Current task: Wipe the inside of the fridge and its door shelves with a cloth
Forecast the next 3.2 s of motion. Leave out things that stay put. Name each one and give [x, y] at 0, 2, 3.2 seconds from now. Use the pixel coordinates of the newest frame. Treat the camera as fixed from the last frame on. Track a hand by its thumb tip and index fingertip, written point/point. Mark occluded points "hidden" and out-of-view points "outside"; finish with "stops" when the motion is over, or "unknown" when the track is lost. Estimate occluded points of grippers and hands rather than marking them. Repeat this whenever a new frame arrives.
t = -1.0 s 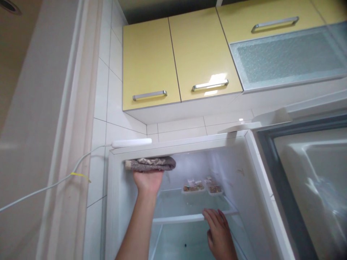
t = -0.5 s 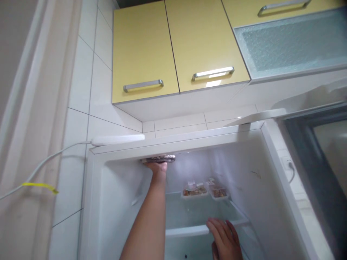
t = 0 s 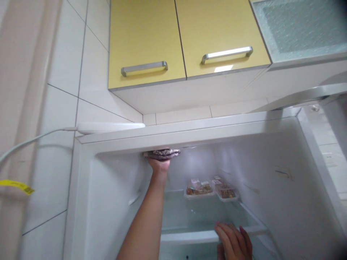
gray-brown patterned cloth: [162, 154] [227, 151] [212, 149]
left hand: [148, 151]/[156, 145] [208, 141]/[223, 132] [199, 142]/[207, 136]

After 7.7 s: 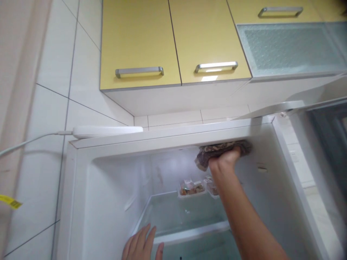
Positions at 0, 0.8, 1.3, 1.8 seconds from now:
gray-brown patterned cloth: [221, 152] [153, 161] [140, 169] [224, 156]
right hand: [232, 144]/[225, 132] [164, 149]/[156, 145] [160, 153]/[150, 144] [244, 140]/[237, 130]

